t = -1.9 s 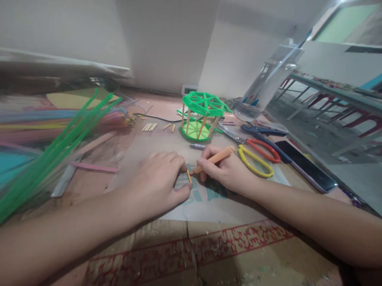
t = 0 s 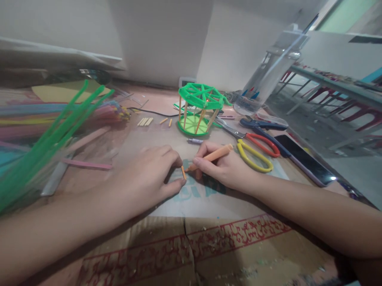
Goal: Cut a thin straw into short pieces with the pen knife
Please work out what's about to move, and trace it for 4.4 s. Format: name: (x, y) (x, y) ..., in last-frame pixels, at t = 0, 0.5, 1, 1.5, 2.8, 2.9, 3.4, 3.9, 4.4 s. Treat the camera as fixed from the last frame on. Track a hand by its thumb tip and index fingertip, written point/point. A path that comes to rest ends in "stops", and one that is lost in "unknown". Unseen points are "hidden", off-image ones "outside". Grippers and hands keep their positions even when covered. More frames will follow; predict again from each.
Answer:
right hand: (185, 164)/(199, 165) (184, 161)/(196, 164) (183, 162)/(195, 163) (183, 168)/(199, 167) (193, 155)/(204, 161) (196, 152)/(205, 159) (188, 160)/(201, 164) stops

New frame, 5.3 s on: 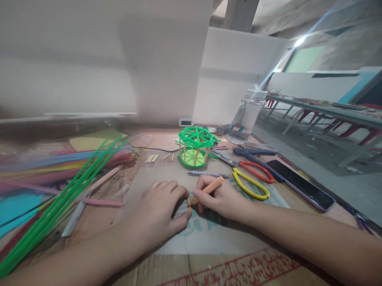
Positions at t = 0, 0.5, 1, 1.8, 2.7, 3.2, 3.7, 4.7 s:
short wooden stick: (189, 204) (189, 206) (188, 205) (189, 203) (188, 205) (187, 205) (188, 206) (170, 158)
left hand: (186, 211)/(185, 205) (185, 212)/(182, 205) (186, 212)/(181, 205) (188, 211)/(187, 201) (187, 212)/(184, 203) (186, 212)/(180, 206) (184, 214)/(182, 205) (151, 163)/(158, 156)
right hand: (186, 197)/(199, 197) (188, 191)/(199, 195) (187, 203)/(201, 201) (195, 185)/(202, 190) (188, 191)/(200, 194) (186, 204)/(200, 202) (188, 195)/(202, 196) (191, 188)/(200, 191)

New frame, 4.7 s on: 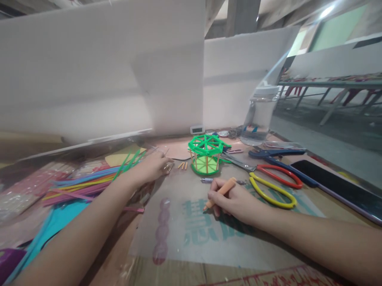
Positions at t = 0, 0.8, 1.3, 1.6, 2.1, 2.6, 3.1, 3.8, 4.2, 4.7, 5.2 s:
orange marker pen: (220, 193) (230, 184) (222, 190) (221, 192) (221, 191) (222, 194) (223, 198) (222, 199) (220, 194) stops
short wooden stick: hidden (192, 184) (206, 211) stops
left hand: (167, 172)/(173, 165) (190, 188)/(190, 182) (205, 219)/(204, 208) (205, 220)/(202, 210) (206, 221)/(200, 208) (207, 221)/(201, 209) (207, 220)/(200, 210) (207, 221)/(198, 215) (203, 219)/(198, 214) stops
right hand: (203, 195)/(213, 198) (212, 180)/(220, 188) (207, 191)/(216, 198) (205, 192)/(214, 199) (205, 192)/(214, 199) (205, 196)/(215, 203) (204, 203)/(217, 207) (201, 205)/(216, 208) (201, 200)/(213, 202) (201, 201)/(213, 203) (201, 198)/(212, 199)

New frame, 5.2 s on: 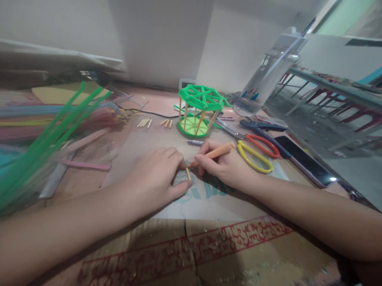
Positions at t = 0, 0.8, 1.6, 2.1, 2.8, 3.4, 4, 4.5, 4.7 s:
left hand: (184, 180)/(180, 175) (186, 179)/(181, 173) (184, 179)/(179, 173) (183, 181)/(180, 174) (184, 180)/(181, 172) (187, 170)/(182, 173) stops
right hand: (189, 159)/(200, 161) (188, 159)/(201, 162) (188, 159)/(200, 162) (187, 165)/(203, 167) (187, 170)/(204, 170) (188, 170)/(203, 170) (188, 171)/(204, 170) (191, 167)/(205, 168) (190, 171)/(205, 170)

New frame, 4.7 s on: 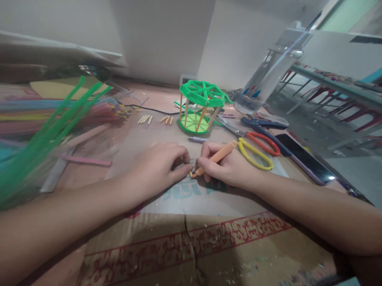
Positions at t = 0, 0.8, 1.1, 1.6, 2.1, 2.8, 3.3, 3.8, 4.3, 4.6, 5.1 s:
left hand: (189, 167)/(184, 169) (187, 166)/(182, 169) (187, 166)/(181, 169) (188, 166)/(183, 169) (190, 163)/(183, 168) (191, 166)/(184, 169) (188, 176)/(183, 168) stops
right hand: (191, 167)/(206, 167) (190, 163)/(203, 165) (189, 165)/(204, 165) (190, 163)/(204, 164) (193, 158)/(205, 163) (191, 157)/(204, 162) (190, 155)/(202, 158) (189, 156)/(203, 159) (189, 158)/(203, 161) (189, 157)/(201, 159) (187, 158)/(199, 160)

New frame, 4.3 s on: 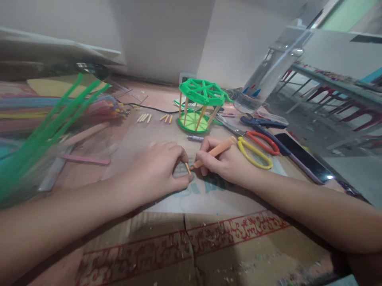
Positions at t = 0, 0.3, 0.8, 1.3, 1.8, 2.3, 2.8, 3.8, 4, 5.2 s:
orange marker pen: (213, 153) (212, 151) (211, 152) (212, 151) (210, 152) (210, 153) (210, 153) (210, 155) (210, 158) (209, 159)
left hand: (189, 176)/(182, 166) (187, 175)/(182, 166) (187, 175)/(183, 166) (186, 176)/(183, 165) (184, 173)/(180, 167) (182, 175)/(178, 168) (181, 173)/(179, 168) (180, 175)/(176, 169) (182, 175)/(176, 168) (185, 162)/(177, 166)
right hand: (188, 157)/(202, 160) (188, 155)/(201, 158) (187, 157)/(199, 159) (187, 156)/(200, 158) (188, 157)/(198, 159) (186, 160)/(198, 161) (186, 159)/(197, 159) (185, 164)/(198, 164) (185, 166)/(199, 166) (185, 169)/(199, 168)

